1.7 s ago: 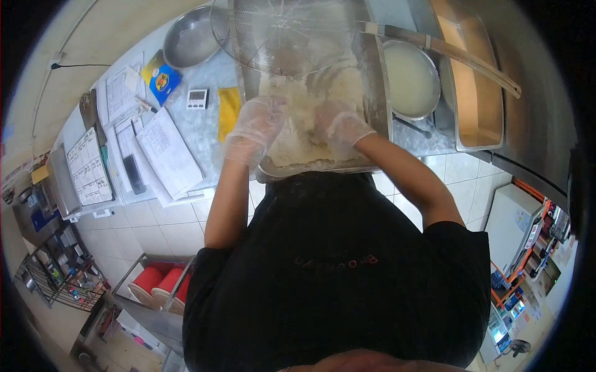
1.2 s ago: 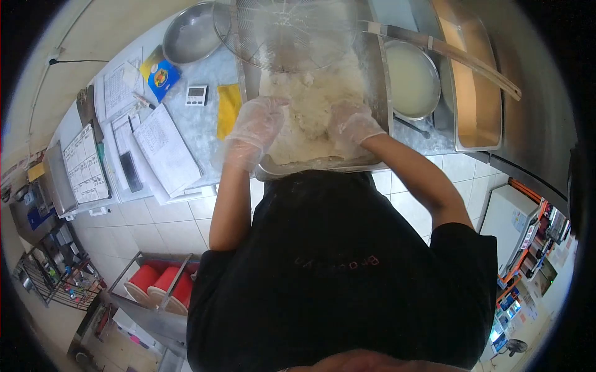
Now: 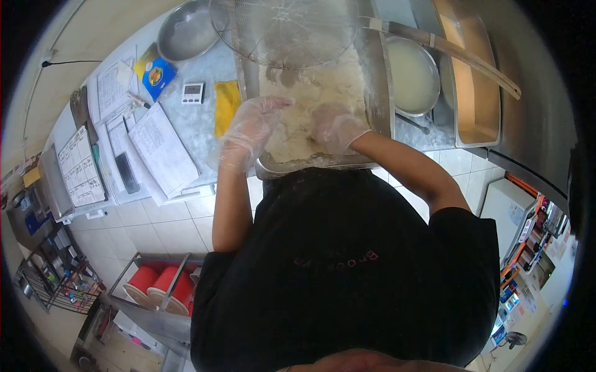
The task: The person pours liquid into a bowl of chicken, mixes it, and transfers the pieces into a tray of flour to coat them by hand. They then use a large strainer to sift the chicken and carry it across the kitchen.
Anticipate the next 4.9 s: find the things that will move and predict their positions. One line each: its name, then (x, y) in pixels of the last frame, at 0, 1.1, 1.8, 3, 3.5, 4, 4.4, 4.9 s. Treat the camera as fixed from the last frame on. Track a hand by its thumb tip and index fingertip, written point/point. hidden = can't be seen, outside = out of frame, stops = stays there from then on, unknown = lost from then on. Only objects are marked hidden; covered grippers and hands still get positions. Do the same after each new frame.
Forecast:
batch of flour-coated chicken pieces: (309, 123) (318, 125) (316, 122) (303, 124) (327, 119) (347, 127) (347, 127) (319, 122)
left hand: (277, 115)/(289, 107) (281, 114)/(288, 107) (280, 113)/(290, 106) (275, 113)/(287, 102) (279, 110)/(289, 104) (324, 109)/(319, 105) (312, 106)/(306, 103) (298, 82)/(288, 74)
right hand: (319, 134)/(321, 126) (311, 79)/(323, 64) (322, 128)/(332, 112) (298, 137)/(296, 125) (319, 114)/(321, 89) (348, 117)/(326, 109) (393, 116)/(369, 112) (335, 57)/(335, 54)

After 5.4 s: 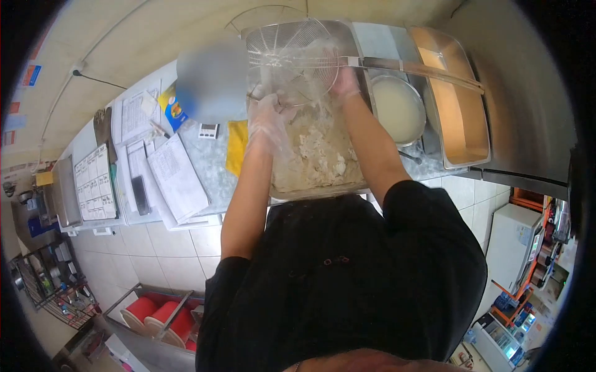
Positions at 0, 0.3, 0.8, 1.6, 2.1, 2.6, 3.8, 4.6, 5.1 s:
large wire strainer with wooden handle: (346, 61) (350, 62) (368, 108) (375, 127) (375, 170) (363, 169) (339, 175) (339, 178) (332, 175)
batch of flour-coated chicken pieces: (319, 151) (319, 151) (319, 151) (319, 151) (319, 151) (319, 170) (324, 131) (329, 135) (330, 143)
left hand: (276, 94)/(269, 83) (260, 99)/(253, 86) (267, 111)/(277, 100) (271, 77)/(289, 80) (316, 136)/(310, 119) (324, 182)/(345, 158) (303, 121)/(309, 103) (314, 176)/(336, 167) (337, 164)/(351, 163)
right hand: (334, 51)/(321, 48) (323, 95)/(325, 91) (425, 162)/(438, 130) (434, 211)/(404, 212) (374, 251)/(364, 260) (376, 258)/(363, 263) (352, 260)/(346, 264) (346, 243)/(346, 248) (332, 239)/(331, 250)

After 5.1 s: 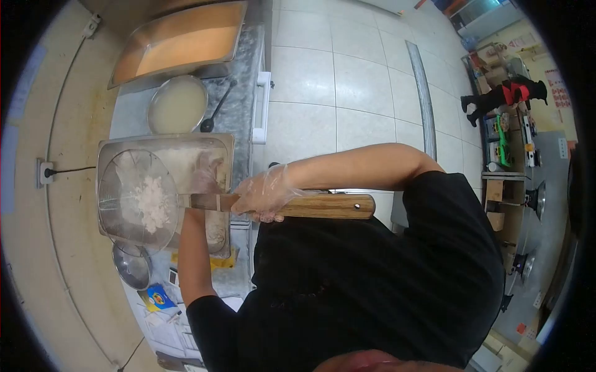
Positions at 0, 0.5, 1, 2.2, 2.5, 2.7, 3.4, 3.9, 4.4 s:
large wire strainer with wooden handle: (186, 200) (197, 194) (183, 203) (179, 182) (173, 170) (171, 168) (182, 180) (185, 187) (171, 195)
batch of flour-coated chicken pieces: (151, 203) (149, 195) (148, 202) (132, 184) (130, 168) (129, 165) (144, 179) (140, 182) (132, 205)
left hand: (214, 175)/(215, 160) (216, 193)/(211, 178) (154, 195)/(133, 183) (202, 193)/(203, 166) (210, 216)/(210, 181) (213, 220)/(211, 187) (172, 203)/(157, 191) (168, 220)/(168, 208) (217, 212)/(206, 201)
right hand: (235, 215)/(253, 215) (237, 205)/(254, 203) (243, 192)/(258, 196) (230, 187)/(244, 189) (223, 181)/(236, 186) (223, 181)/(235, 185) (235, 188)/(250, 189) (242, 193)/(260, 194) (223, 187)/(236, 189)

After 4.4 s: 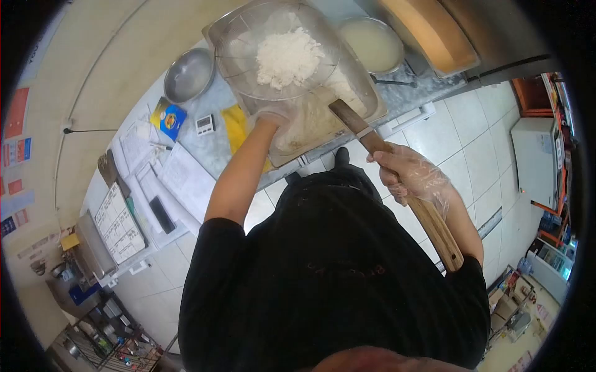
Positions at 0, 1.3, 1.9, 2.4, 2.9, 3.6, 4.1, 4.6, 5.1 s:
batch of flour-coated chicken pieces: (289, 59) (290, 59) (295, 72) (303, 76) (305, 73) (304, 73) (311, 65) (299, 66) (294, 70)
left hand: (303, 141)/(303, 124) (295, 126)/(307, 102) (309, 142)/(300, 133) (336, 130)/(321, 116) (314, 121)/(304, 114) (332, 134)/(330, 110) (341, 126)/(354, 106) (311, 135)/(308, 114) (288, 116)/(285, 100)
right hand: (373, 152)/(370, 161) (370, 145)/(369, 154) (371, 154)/(369, 163) (369, 147)/(366, 157) (371, 144)/(369, 154) (374, 144)/(372, 153) (366, 144)/(368, 153) (374, 138)/(371, 147) (374, 135)/(371, 144)

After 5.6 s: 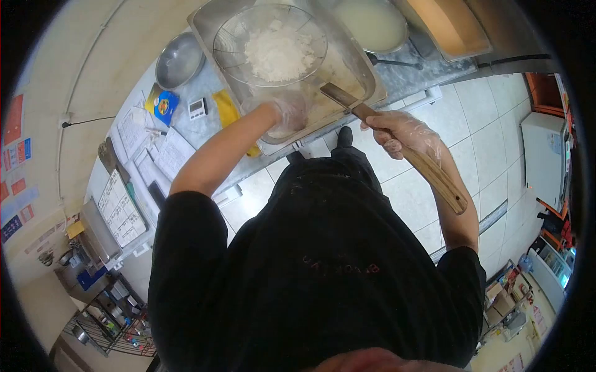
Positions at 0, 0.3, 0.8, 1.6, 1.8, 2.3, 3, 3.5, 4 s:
left hand: (301, 121)/(315, 101) (287, 111)/(289, 97) (293, 111)/(285, 93) (267, 55)/(261, 66) (245, 46)/(251, 49) (319, 112)/(305, 104) (331, 107)/(321, 92) (268, 68)/(261, 55) (313, 105)/(310, 97)
right hand: (371, 117)/(368, 128) (371, 117)/(368, 128) (370, 118)/(368, 128) (370, 117)/(368, 127) (369, 117)/(367, 127) (370, 117)/(368, 128) (359, 111)/(361, 123) stops

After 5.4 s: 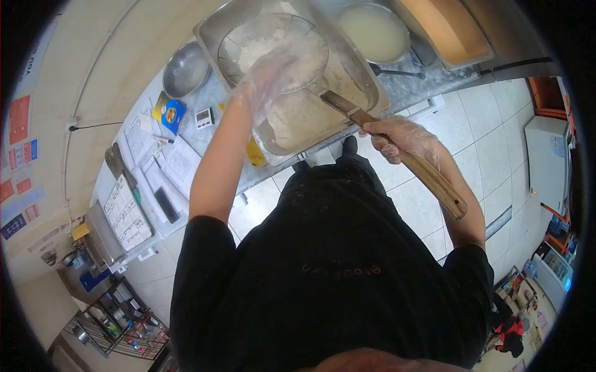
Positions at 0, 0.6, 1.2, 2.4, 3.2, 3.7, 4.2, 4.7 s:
large wire strainer with wooden handle: (319, 91) (320, 91) (313, 96) (292, 70) (299, 95) (287, 98) (279, 94) (285, 95)
batch of flour-coated chicken pieces: (279, 56) (282, 59) (271, 66) (234, 44) (248, 66) (243, 69) (246, 64) (252, 62)
left hand: (298, 59)/(295, 53) (332, 125)/(322, 113) (301, 125)/(294, 113) (332, 90)/(324, 84) (299, 106)/(300, 101) (299, 120)/(293, 119) (292, 126)/(289, 121) (260, 94)/(260, 92)
right hand: (367, 125)/(364, 135) (368, 124)/(365, 135) (362, 139)/(367, 145) (373, 130)/(376, 130) (365, 154)/(368, 154) (342, 149)/(345, 152) (331, 151)/(334, 145) (335, 152)/(339, 157)

